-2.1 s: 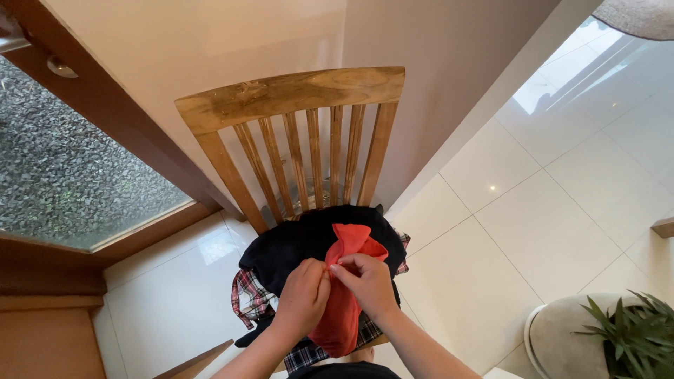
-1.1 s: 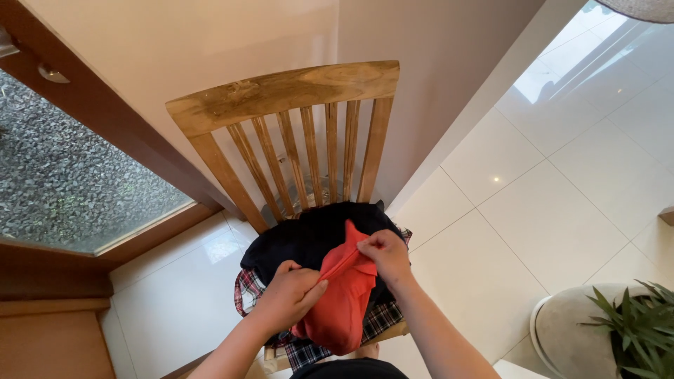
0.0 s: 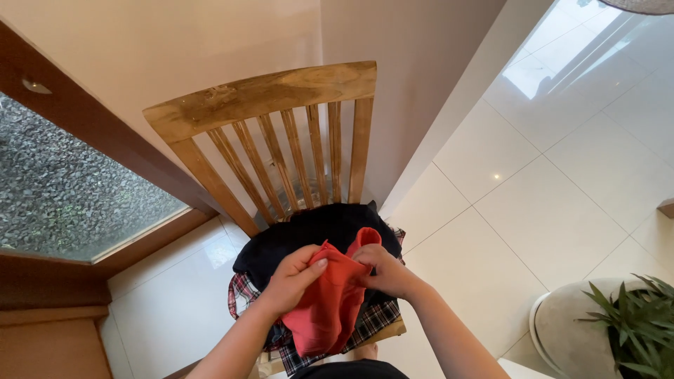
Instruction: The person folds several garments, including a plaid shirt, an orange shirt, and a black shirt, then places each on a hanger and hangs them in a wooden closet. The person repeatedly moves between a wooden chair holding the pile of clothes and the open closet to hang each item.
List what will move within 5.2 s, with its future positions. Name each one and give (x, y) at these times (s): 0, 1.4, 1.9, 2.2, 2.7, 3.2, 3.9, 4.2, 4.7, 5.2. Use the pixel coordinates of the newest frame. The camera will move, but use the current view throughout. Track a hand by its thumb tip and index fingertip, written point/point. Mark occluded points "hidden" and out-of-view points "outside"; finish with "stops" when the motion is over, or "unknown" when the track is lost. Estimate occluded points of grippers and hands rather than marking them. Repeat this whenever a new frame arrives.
orange-red garment: (330, 297) outside outside outside hidden hidden (275, 320) (301, 267) outside outside
left hand: (326, 261)/(334, 265) outside outside outside outside outside (301, 283)/(286, 280) (321, 265)/(308, 245) outside/(231, 367) outside
right hand: (356, 280)/(352, 279) (330, 291)/(321, 287) outside outside outside outside (353, 260)/(339, 249) (381, 236)/(383, 228) (291, 319)/(281, 310) outside

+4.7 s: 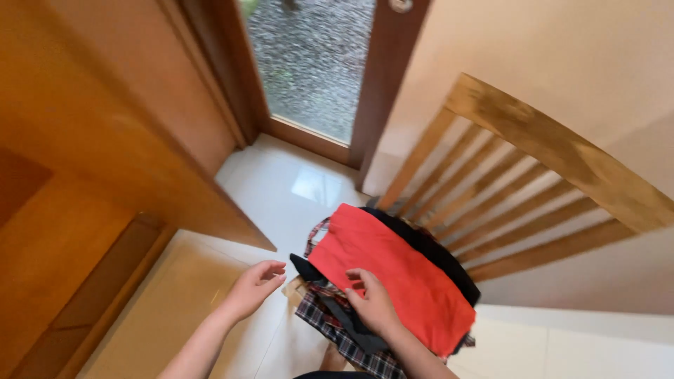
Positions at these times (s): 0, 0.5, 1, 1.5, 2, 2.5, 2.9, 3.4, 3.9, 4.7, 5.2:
orange-red garment: (392, 276) (392, 276) (392, 276) (392, 276) (392, 276) (392, 276) (392, 276) (392, 276) (392, 276) (392, 276) (392, 262)
black plastic hanger: hidden hidden hidden hidden hidden hidden hidden (50, 295) outside (445, 312) (493, 354)
left hand: (283, 276)/(286, 267) (35, 374)/(57, 355) outside unknown
right hand: (348, 289)/(346, 276) (56, 356)/(42, 346) outside unknown

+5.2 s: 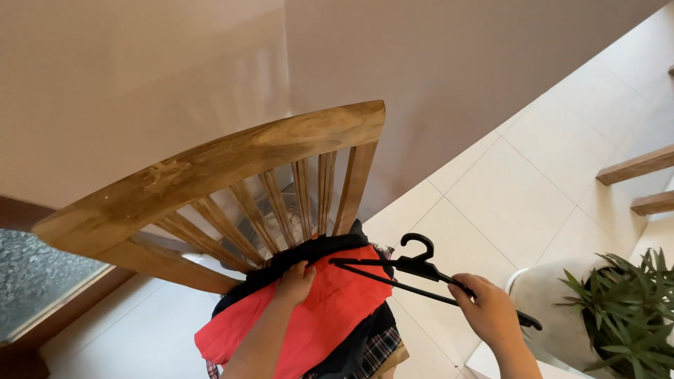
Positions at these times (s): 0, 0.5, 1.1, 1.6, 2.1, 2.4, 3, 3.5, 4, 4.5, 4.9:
orange-red garment: (300, 314) (313, 323) outside outside outside outside outside outside outside outside outside
black plastic hanger: (419, 276) (394, 270) (366, 291) outside outside outside outside outside outside outside outside
left hand: (313, 265)/(308, 262) (323, 303)/(317, 303) outside outside outside outside outside outside outside outside outside
right hand: (453, 286)/(453, 285) (426, 282)/(422, 281) (397, 303)/(392, 296) outside outside outside outside outside outside outside outside

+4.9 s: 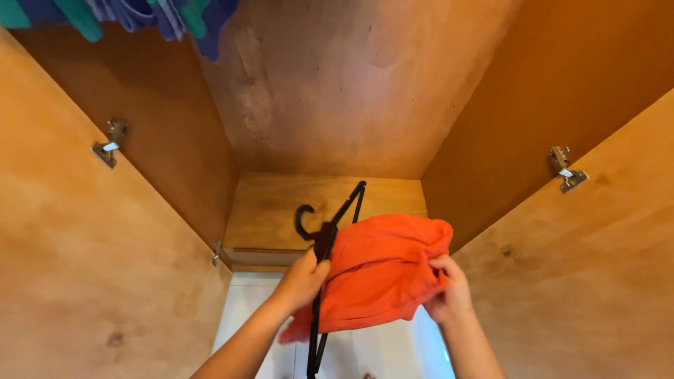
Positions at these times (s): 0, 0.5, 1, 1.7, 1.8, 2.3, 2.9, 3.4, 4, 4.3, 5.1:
orange-red garment: (377, 272) (315, 281) (337, 280) (340, 274) (341, 284) (331, 259) (346, 260) (353, 252) (370, 280) (372, 256) (337, 172)
black plastic hanger: (326, 258) (321, 245) (319, 228) (343, 207) (345, 209) (351, 221) (372, 200) (377, 205) (394, 213) (377, 210) (401, 103)
left hand: (325, 262)/(330, 260) (318, 250)/(315, 269) (302, 269)/(299, 251) (329, 215)/(307, 223) (332, 216)/(311, 226) (327, 223)/(322, 195) (324, 263)/(313, 254) (317, 250)/(272, 175) (227, 211)/(234, 192) (306, 267)/(297, 278) (395, 258)/(396, 179)
right hand: (429, 262)/(421, 250) (388, 270)/(393, 251) (362, 226)/(356, 228) (379, 253)/(368, 250) (383, 255)/(373, 255) (383, 235)/(389, 248) (410, 215)/(403, 222) (420, 219)/(410, 228) (434, 212)/(433, 220) (413, 199)/(410, 202) (423, 190)/(397, 163)

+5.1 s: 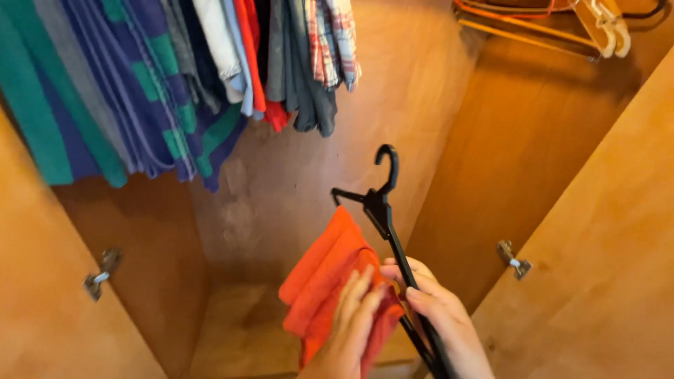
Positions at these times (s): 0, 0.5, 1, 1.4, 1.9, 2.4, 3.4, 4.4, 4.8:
orange-red garment: (332, 284) (401, 153) (377, 33) (345, 36) (370, 55) (370, 55) hidden hidden hidden
black plastic hanger: (381, 226) (440, 53) outside outside hidden hidden hidden hidden hidden
left hand: (399, 363)/(385, 287) (418, 211)/(385, 155) (404, 73)/(375, 18) (357, 54)/(344, 36) (382, 185)/(385, 158) (410, 352)/(419, 353) outside outside outside
right hand: (410, 295)/(384, 273) (475, 103)/(445, 86) outside outside (388, 148)/(393, 134) (415, 347)/(417, 345) outside outside outside

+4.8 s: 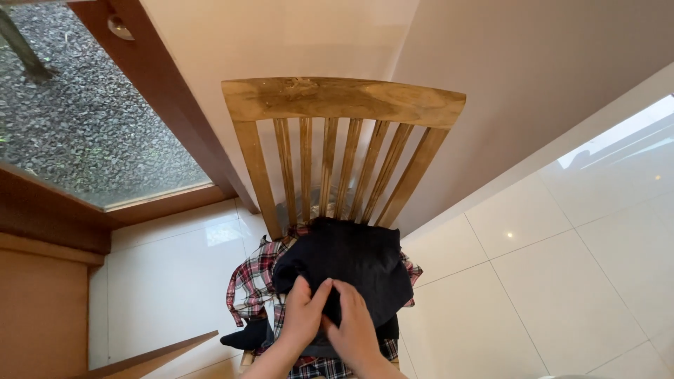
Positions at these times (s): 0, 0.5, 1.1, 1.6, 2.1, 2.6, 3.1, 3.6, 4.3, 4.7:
black garment: (345, 268) (356, 325) (382, 333) (399, 374) outside outside outside outside outside outside
left hand: (328, 281)/(309, 298) (332, 304)/(318, 253) (335, 362)/(333, 347) outside outside outside outside outside outside outside
right hand: (322, 312)/(332, 281) (390, 309)/(382, 305) (461, 333)/(450, 336) outside outside outside outside outside outside outside

